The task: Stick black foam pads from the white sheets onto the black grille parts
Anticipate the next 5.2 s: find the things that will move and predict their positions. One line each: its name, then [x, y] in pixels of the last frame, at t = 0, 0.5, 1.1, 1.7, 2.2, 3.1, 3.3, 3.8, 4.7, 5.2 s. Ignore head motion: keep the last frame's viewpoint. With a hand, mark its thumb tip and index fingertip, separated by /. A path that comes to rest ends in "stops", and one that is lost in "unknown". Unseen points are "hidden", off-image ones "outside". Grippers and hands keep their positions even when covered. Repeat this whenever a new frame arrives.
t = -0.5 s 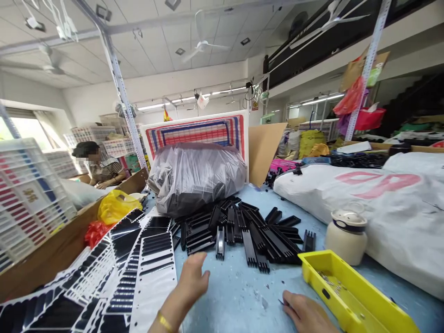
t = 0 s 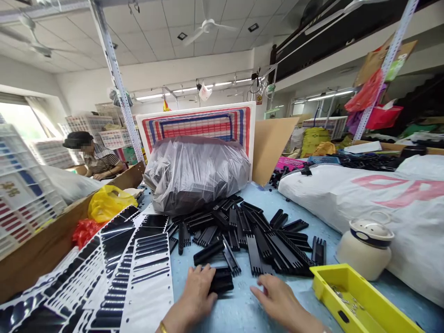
black grille part: [219, 275] [213, 284] outside outside outside stops
black grille part: [231, 257] [229, 260] outside outside outside stops
black grille part: [222, 285] [211, 299] [211, 299] [211, 299] [209, 288] [218, 299] [226, 328] [230, 326] stops
black grille part: [208, 252] [208, 252] [208, 252] [208, 252] [208, 252] [208, 252] [208, 252] [208, 263] [218, 291] [224, 306]
left hand: [212, 295]/[215, 275] [204, 291]/[210, 288] outside outside [189, 306]/[202, 287] [201, 286]/[199, 299] [204, 308]/[201, 320] [202, 273]/[205, 270] [202, 300]/[213, 279] [210, 309]/[210, 307]
right hand: [255, 283]/[258, 292] [235, 269]/[240, 266] outside outside [233, 293]/[229, 282] [239, 304]/[235, 303] [246, 320]/[246, 322] [244, 283]/[244, 287] [228, 278]/[231, 273] [240, 299]/[240, 296]

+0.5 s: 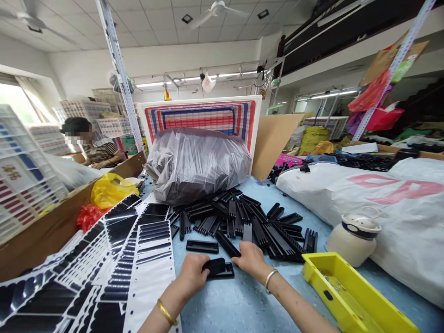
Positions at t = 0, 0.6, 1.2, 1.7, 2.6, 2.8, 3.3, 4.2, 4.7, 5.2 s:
black grille part: [214, 266] [223, 318] [230, 331] stops
black grille part: [229, 246] [258, 317] [231, 318] [229, 312] stops
black grille part: [223, 273] [223, 273] [223, 273] [212, 269] [219, 279] [226, 302] stops
black grille part: [203, 247] [203, 247] [203, 247] [203, 247] [203, 247] [203, 247] [209, 249] [219, 272] [224, 285] [225, 290]
left hand: [204, 272]/[210, 270] [211, 331]/[222, 313] outside/[207, 317] [191, 285]/[203, 269] [202, 268]/[200, 279] [204, 286]/[202, 296] [203, 257]/[205, 255] [203, 280]/[212, 263] [211, 287]/[210, 286] [190, 242]/[189, 239]
right hand: [234, 254]/[238, 252] outside/[269, 313] [259, 323]/[252, 325] [231, 275]/[227, 266] [236, 284]/[232, 283] [242, 297]/[242, 299] [241, 267]/[241, 270] [227, 262]/[229, 259] [237, 280]/[237, 278] [247, 263]/[250, 272]

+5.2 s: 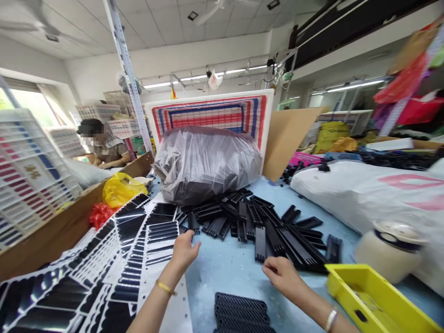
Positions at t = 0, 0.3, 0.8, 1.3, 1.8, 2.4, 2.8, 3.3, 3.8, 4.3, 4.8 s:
black grille part: [241, 331] [241, 331] [241, 331] [241, 331] outside outside outside outside stops
black grille part: [243, 325] [243, 325] [243, 325] [243, 325] [244, 332] outside outside outside outside outside outside
black grille part: [241, 313] [241, 313] [241, 313] [241, 313] [240, 316] [235, 326] [238, 327] [237, 323] stops
black grille part: [241, 302] [241, 302] [241, 302] [241, 302] [237, 305] [233, 314] [236, 313] [234, 309] stops
black grille part: [190, 223] [189, 222] [212, 253] [237, 293] [234, 293] [232, 300] stops
left hand: [198, 244]/[197, 240] [192, 230]/[189, 229] [197, 269]/[204, 267] [223, 282]/[229, 286] [214, 293]/[215, 279] [203, 292]/[208, 281] [208, 289]/[215, 284] [206, 291]/[211, 284] [208, 310]/[206, 289] [206, 305]/[205, 286] [209, 306]/[207, 286]
right hand: [260, 270]/[264, 279] [252, 276]/[255, 286] [239, 255]/[235, 257] [252, 289]/[251, 298] [250, 278]/[249, 301] [260, 275]/[250, 281] [252, 274]/[241, 286] [261, 284]/[257, 290] outside [270, 308]/[254, 300] [263, 311]/[250, 308]

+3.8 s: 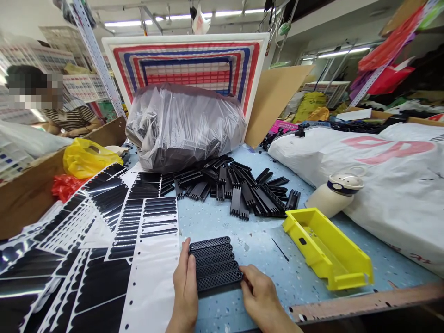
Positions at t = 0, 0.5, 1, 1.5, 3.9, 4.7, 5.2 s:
bunch of small metal nuts: hidden hidden hidden hidden [315, 212] [210, 249] [213, 251]
left hand: [189, 254]/[188, 240] [188, 251]/[187, 238] [191, 251]/[189, 238] [187, 248]/[189, 239] [203, 298]/[200, 284] [197, 258]/[202, 258] [201, 254]/[206, 256]
right hand: [242, 281]/[233, 271] [241, 246]/[229, 242] [236, 249]/[225, 248] [234, 244]/[224, 243] [314, 216]/[311, 220] [213, 255]/[211, 258] [220, 242]/[216, 251]

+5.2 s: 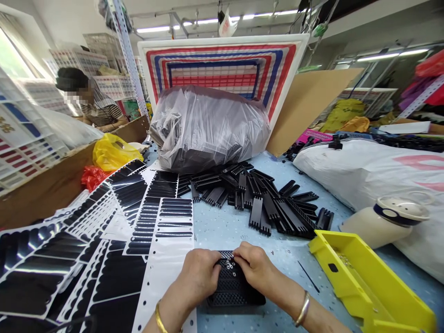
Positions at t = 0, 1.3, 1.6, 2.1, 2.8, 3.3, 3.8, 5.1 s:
left hand: [216, 266]/[221, 269] [213, 256]/[217, 263] [212, 255]/[217, 263] [213, 255]/[217, 263] [207, 248]/[211, 257] [209, 251]/[208, 255] [213, 252]/[207, 254] [210, 248]/[207, 255]
right hand: [237, 256]/[232, 265] [236, 250]/[242, 253] [241, 250]/[248, 256] stops

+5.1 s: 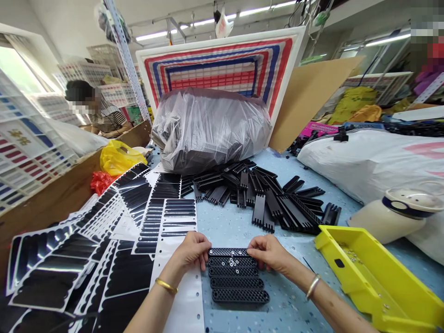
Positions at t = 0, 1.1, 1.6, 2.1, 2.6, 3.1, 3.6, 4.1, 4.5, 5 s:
left hand: [213, 246]/[210, 252] [210, 259]/[218, 261] [209, 264]/[216, 263] [210, 265]/[216, 263] [211, 254]/[208, 265] [217, 256]/[208, 262] [209, 255]/[211, 262] [219, 262]/[226, 268] [217, 272]/[222, 278] [208, 268]/[207, 281]
right hand: [244, 251]/[249, 255] [251, 266]/[245, 266] [247, 259]/[253, 270] [247, 259]/[254, 267] [248, 259]/[255, 268] [250, 259]/[254, 268] [251, 257]/[250, 263] [236, 255]/[234, 264] [251, 271]/[250, 277] [250, 268]/[261, 281]

